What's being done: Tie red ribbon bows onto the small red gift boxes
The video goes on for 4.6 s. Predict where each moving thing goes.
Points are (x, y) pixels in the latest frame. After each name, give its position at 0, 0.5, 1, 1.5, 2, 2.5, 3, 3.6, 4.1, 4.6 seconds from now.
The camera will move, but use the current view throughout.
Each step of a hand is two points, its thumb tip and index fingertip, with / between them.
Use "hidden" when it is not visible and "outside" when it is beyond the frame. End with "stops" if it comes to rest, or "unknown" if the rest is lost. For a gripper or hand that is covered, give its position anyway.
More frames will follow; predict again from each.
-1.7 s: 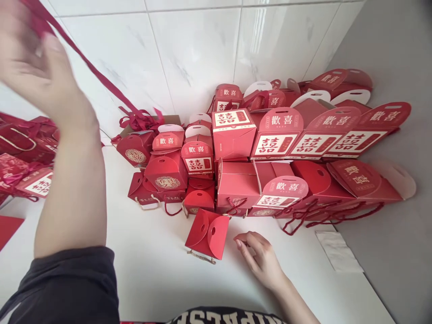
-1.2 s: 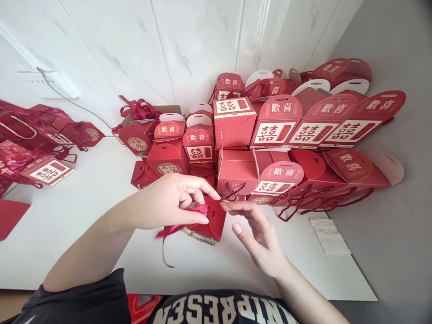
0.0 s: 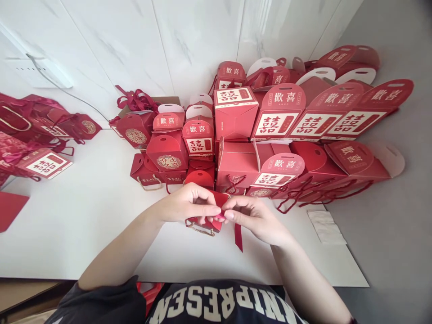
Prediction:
red satin ribbon: (221, 218) (222, 193) (217, 186) (225, 194) (226, 201) (222, 237) (217, 217) (226, 214) (231, 228) (227, 228)
left hand: (224, 212)/(216, 220) (219, 185)/(204, 199) (212, 187)/(208, 200) (217, 205)/(220, 217) (229, 210)/(231, 214) (188, 302)/(198, 270) (139, 240)/(142, 229) (221, 214)/(221, 216) (203, 214)/(207, 191) (193, 215)/(202, 216)
right hand: (226, 211)/(223, 220) (232, 193)/(235, 200) (233, 188)/(227, 187) (242, 184)/(243, 194) (243, 186)/(228, 176) (244, 206)/(230, 194) (296, 211)/(283, 197) (234, 205)/(224, 190) (219, 207)/(216, 207) (229, 214)/(230, 215)

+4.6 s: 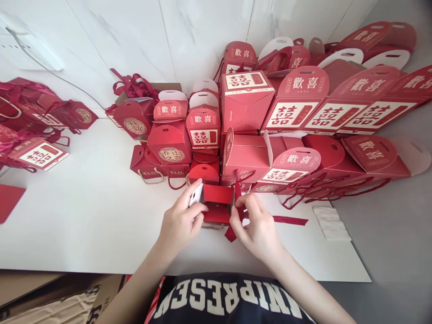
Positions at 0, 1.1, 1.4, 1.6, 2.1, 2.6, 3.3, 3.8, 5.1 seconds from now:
small red gift box with petal flaps and gold handle: (217, 204) (218, 204) (219, 203) (218, 203) (219, 203) (212, 205) (206, 213) (208, 214) (206, 218)
red satin ribbon: (234, 225) (240, 226) (241, 225) (241, 225) (241, 223) (222, 215) (212, 205) (218, 214) (224, 221)
left hand: (197, 210)/(206, 211) (209, 205)/(215, 202) (207, 205)/(213, 204) (209, 204)/(212, 203) (215, 203)/(219, 198) (203, 199)/(205, 204) (182, 193)/(186, 197) (196, 208)/(201, 194) (196, 191)/(195, 198)
right hand: (236, 210)/(237, 211) (239, 205)/(249, 218) (239, 202)/(250, 216) (238, 202)/(249, 215) (235, 198)/(248, 211) (233, 198)/(236, 209) (221, 200)/(218, 207) (217, 197)/(205, 205) (199, 196)/(199, 207)

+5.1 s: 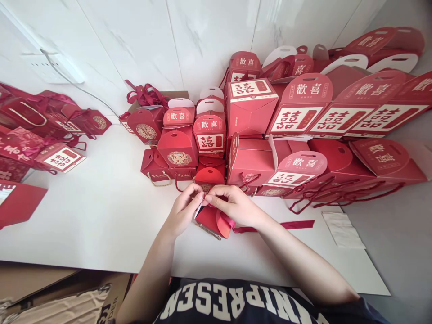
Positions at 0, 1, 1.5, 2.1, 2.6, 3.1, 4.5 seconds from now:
small red gift box with petal flaps and gold handle: (213, 219) (215, 214) (215, 217) (222, 213) (224, 213) (222, 213) (222, 233)
red satin ribbon: (230, 222) (221, 211) (223, 216) (215, 208) (223, 207) (224, 210) (229, 216)
left hand: (203, 192)/(202, 199) (187, 195)/(187, 187) (208, 212)/(193, 215) (197, 203)/(183, 211) (205, 206)/(200, 218) (205, 209)/(200, 220) (190, 207)/(205, 195)
right hand: (206, 197)/(206, 208) (243, 206)/(242, 214) (232, 220)/(239, 227) (241, 202)/(250, 212) (245, 205)/(247, 220) (243, 212)/(245, 214) (273, 173)/(284, 170)

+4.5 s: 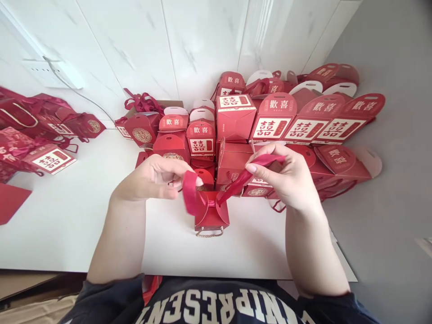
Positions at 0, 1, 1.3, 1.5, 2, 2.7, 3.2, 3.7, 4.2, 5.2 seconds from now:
small red gift box with petal flaps and gold handle: (212, 212) (212, 212) (212, 212) (212, 212) (211, 210) (216, 215) (218, 212) (220, 210) (221, 212) (223, 213)
red satin ribbon: (213, 201) (216, 166) (216, 167) (217, 169) (221, 166) (224, 165) (229, 167) (227, 172) (229, 172) (240, 175)
left hand: (181, 192)/(194, 185) (228, 140)/(222, 141) (230, 138)/(218, 142) (224, 153)/(214, 141) (214, 221)/(220, 193) (216, 217)/(215, 207) (220, 217)/(216, 202) (221, 212)/(223, 206) (224, 213)/(226, 208) (222, 222)/(227, 208)
right hand: (248, 167)/(257, 165) (234, 139)/(233, 143) (236, 137)/(230, 148) (233, 139)/(233, 147) (231, 145)/(236, 157) (235, 140)/(237, 149) (241, 142)/(242, 151) (239, 156)/(244, 169) (240, 156)/(244, 170) (257, 157)/(259, 167)

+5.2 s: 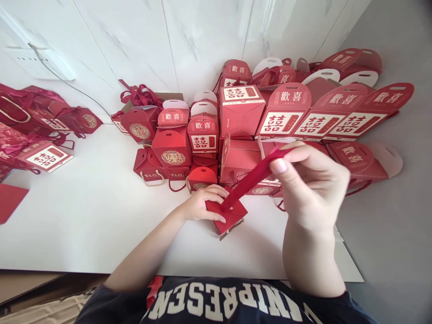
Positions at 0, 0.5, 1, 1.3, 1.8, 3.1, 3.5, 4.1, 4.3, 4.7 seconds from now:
red satin ribbon: (251, 179) (242, 176) (225, 179) (206, 192) (216, 200) (218, 202) (222, 202) (226, 220) (223, 218) (225, 223)
left hand: (226, 224)/(231, 209) (227, 209)/(230, 208) (228, 216)/(231, 213) stops
right hand: (271, 159)/(274, 171) (260, 157)/(266, 170) (230, 157)/(234, 168) (213, 169)/(205, 152) (226, 206)/(227, 206) (201, 230)/(206, 222) (228, 210)/(233, 199) (242, 219)/(234, 221) (243, 226)/(231, 225) (244, 249)/(241, 254)

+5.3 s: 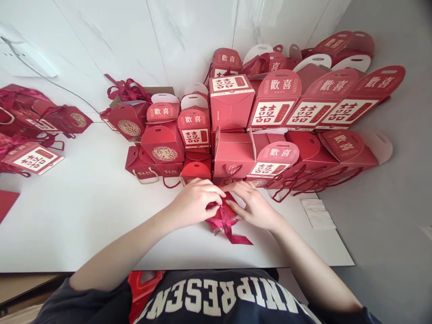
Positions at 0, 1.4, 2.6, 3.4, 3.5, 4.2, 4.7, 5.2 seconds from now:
small red gift box with petal flaps and gold handle: (222, 213) (219, 208) stops
red satin ribbon: (225, 220) (217, 219) (222, 206) (226, 205) (226, 206) (217, 204) stops
left hand: (219, 204)/(221, 208) (212, 208)/(216, 208) (214, 207)/(219, 209) (214, 208)/(220, 208) (214, 208)/(220, 208) (203, 204)/(201, 208) (199, 205)/(196, 214) (202, 203)/(196, 210)
right hand: (230, 201)/(221, 195) (230, 200)/(221, 200) (245, 192)/(239, 184) (235, 188)/(234, 205) (235, 188)/(240, 210) (228, 200)/(236, 206) (232, 198)/(240, 207) (232, 199)/(241, 209)

